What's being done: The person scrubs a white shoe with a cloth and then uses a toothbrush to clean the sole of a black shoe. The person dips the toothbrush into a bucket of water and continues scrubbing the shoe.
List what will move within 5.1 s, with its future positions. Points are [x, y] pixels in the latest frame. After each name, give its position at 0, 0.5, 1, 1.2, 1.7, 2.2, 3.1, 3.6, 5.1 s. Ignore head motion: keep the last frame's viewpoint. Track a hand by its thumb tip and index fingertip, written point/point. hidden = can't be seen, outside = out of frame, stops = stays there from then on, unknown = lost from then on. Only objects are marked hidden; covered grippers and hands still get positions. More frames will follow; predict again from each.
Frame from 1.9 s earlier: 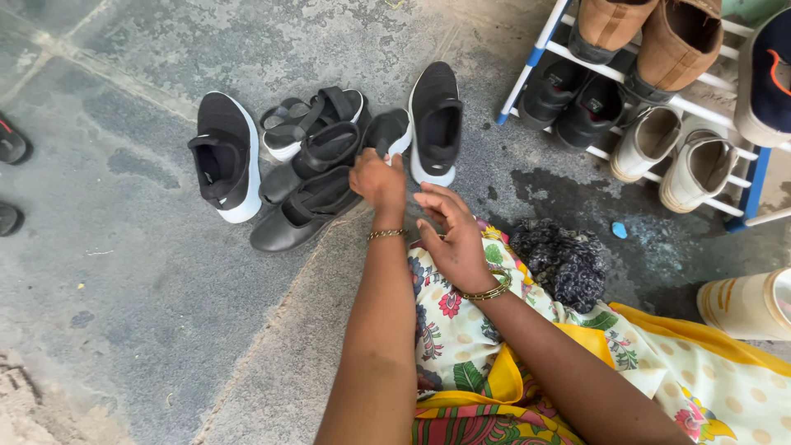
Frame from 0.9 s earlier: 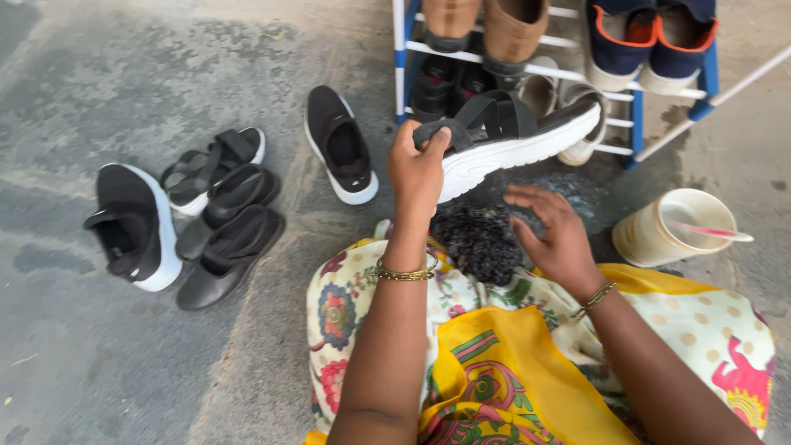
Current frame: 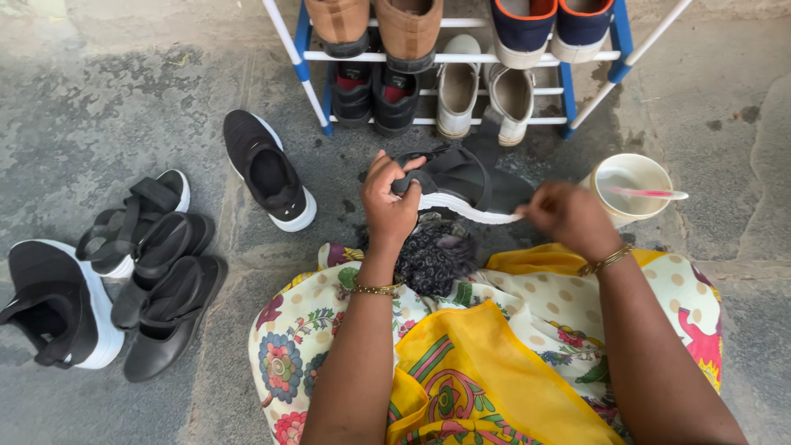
black strappy sandal with white sole: [463, 188] [484, 198] [484, 190] [472, 193] [458, 199] [455, 191] [462, 196] [462, 197] [444, 179]
left hand: [413, 179]/[400, 190] [429, 184]/[412, 196] [429, 167]/[414, 169] [429, 163]/[415, 160] [429, 188]/[418, 170] [468, 221]/[455, 198] [468, 189]/[453, 186] [467, 190]/[454, 187] [477, 222]/[470, 204]
right hand: [521, 215]/[529, 212] [522, 162]/[557, 127] [547, 156]/[544, 141] [527, 163]/[523, 145] [493, 196]/[487, 172] [498, 218]/[498, 177] [491, 213]/[496, 189] [487, 213]/[494, 191] [492, 209]/[501, 190]

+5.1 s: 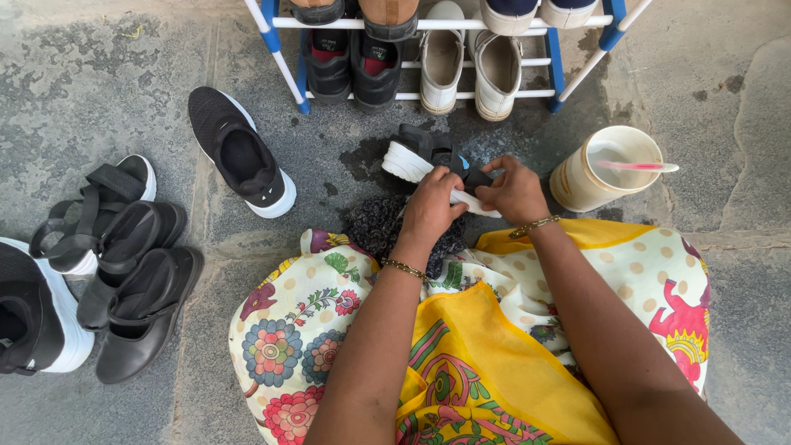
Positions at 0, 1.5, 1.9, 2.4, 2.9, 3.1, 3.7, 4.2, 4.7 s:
black strappy sandal with white sole: [430, 164] [430, 165] [431, 165] [442, 166] [446, 164] [450, 170] [447, 141] [391, 147] [374, 156]
pink and white toothbrush: [637, 166] [637, 166] [637, 166] [637, 166] [617, 160] [623, 160] [644, 159] [644, 159] [637, 165]
left hand: [465, 208]/[457, 190] [465, 209]/[454, 189] [464, 209]/[455, 190] [467, 210]/[465, 174] [462, 218]/[467, 184] [453, 217]/[463, 194] [439, 157]/[418, 130] [377, 170]/[366, 136] [362, 138]/[319, 144]
right hand: [480, 194]/[489, 174] [471, 196]/[483, 176] [470, 200]/[481, 179] [524, 184]/[533, 155] [615, 171]/[618, 157] [630, 177]/[619, 165] [665, 175]/[666, 168] [665, 170]/[663, 175] [659, 177]/[656, 180]

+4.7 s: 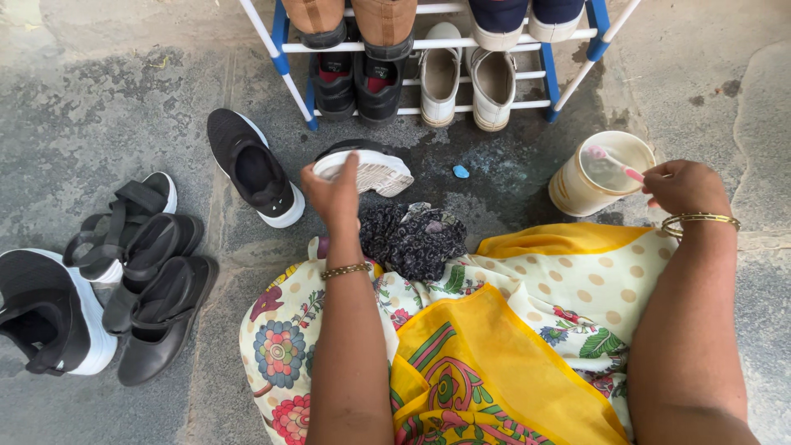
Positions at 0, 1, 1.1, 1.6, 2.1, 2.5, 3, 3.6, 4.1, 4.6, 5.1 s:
pink and white toothbrush: [627, 169] [619, 140] [576, 134] [369, 200] [383, 186] [410, 170] [398, 175] [416, 162] [398, 181] [473, 174] [482, 173]
left hand: [355, 153]/[316, 160] [323, 190]/[323, 172] [321, 196]/[320, 179] [335, 200]/[333, 189] stops
right hand: [648, 180]/[646, 183] [637, 155]/[631, 161] [598, 153]/[593, 153] [406, 218]/[385, 202] [420, 204]/[397, 191] [441, 189]/[419, 176] [434, 197]/[413, 183] [453, 186]/[430, 165] [430, 195]/[409, 184] [500, 197]/[482, 177] [504, 199]/[492, 179]

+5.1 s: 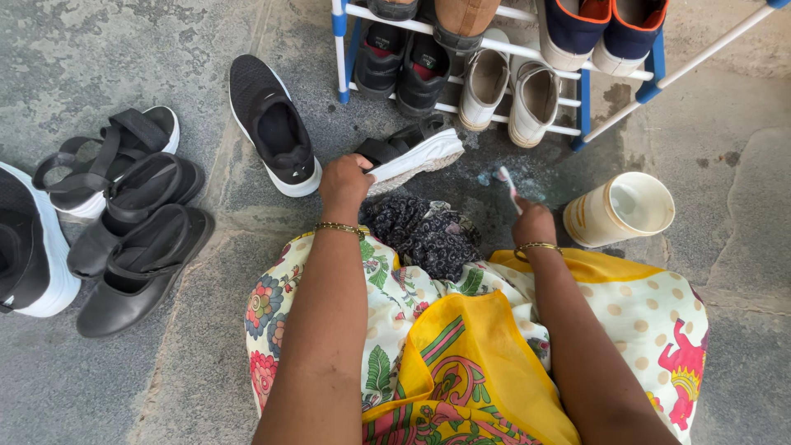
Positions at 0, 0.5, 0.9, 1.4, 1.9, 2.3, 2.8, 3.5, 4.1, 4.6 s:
pink and white toothbrush: [512, 189] [492, 199] [447, 184] [412, 189] [392, 200] [392, 201] [437, 181] [447, 172] [440, 179] [461, 166]
left hand: [373, 180]/[370, 165] [372, 181]/[369, 165] [374, 182]/[373, 168] [362, 181]/[374, 166] [356, 173]/[370, 164] stops
right hand: [524, 218]/[516, 197] [506, 225]/[494, 210] [470, 209]/[455, 186] [443, 220]/[423, 199] [426, 234]/[407, 209] [426, 235]/[405, 209] [464, 209]/[443, 186] [472, 209]/[453, 180] [467, 216]/[445, 190] [481, 201]/[466, 171]

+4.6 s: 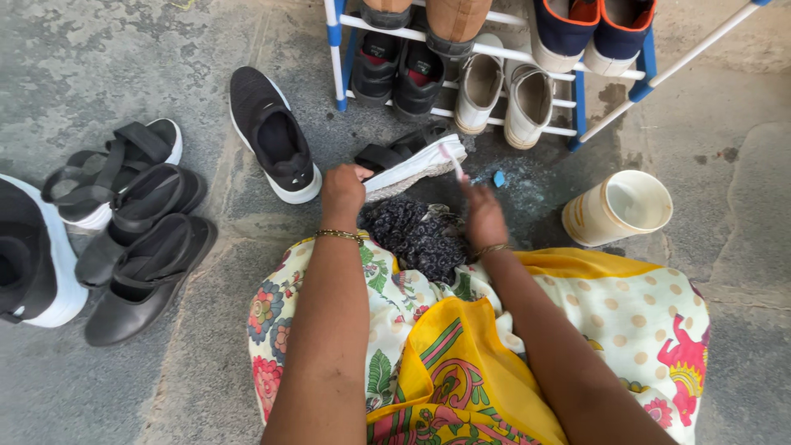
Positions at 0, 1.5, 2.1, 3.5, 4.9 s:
black strappy sandal with white sole: [410, 158] [408, 165] [397, 170] [410, 183] [430, 180]
pink and white toothbrush: [457, 167] [417, 193] [427, 190] [454, 174] [442, 183]
left hand: [356, 176]/[369, 170] [376, 152]/[383, 170] [370, 143]/[367, 139] [364, 133]/[373, 141] [441, 172]/[415, 154]
right hand: [478, 201]/[462, 172] [440, 225]/[429, 201] [448, 218]/[439, 198] [467, 199]/[472, 189] [477, 210]/[465, 198]

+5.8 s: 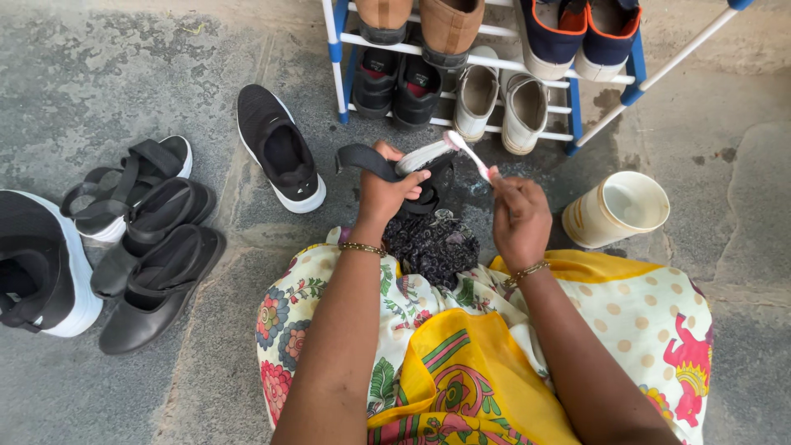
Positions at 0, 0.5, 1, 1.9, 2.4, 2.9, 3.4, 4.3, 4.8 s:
black strappy sandal with white sole: [420, 176] [416, 176] [411, 178] [407, 175] [421, 178] [423, 176] [427, 181] [393, 189] [399, 188]
pink and white toothbrush: [477, 161] [470, 163] [464, 165] [459, 169] [456, 169] [465, 177] [472, 173] [435, 198] [438, 199]
left hand: [427, 172]/[402, 157] [394, 148]/[372, 137] [399, 150]/[307, 151] [397, 145]/[384, 128] [438, 195]/[422, 145] [438, 198]/[429, 145] [439, 205]/[434, 153] [392, 175]/[364, 155] [395, 177]/[366, 160]
right hand: [501, 193]/[493, 178] [487, 195]/[482, 180] [481, 197]/[476, 179] [482, 198]/[473, 184] [484, 194]/[473, 181] [491, 192]/[487, 188] [497, 196]/[488, 181] [448, 229]/[441, 204] [448, 230]/[442, 202]

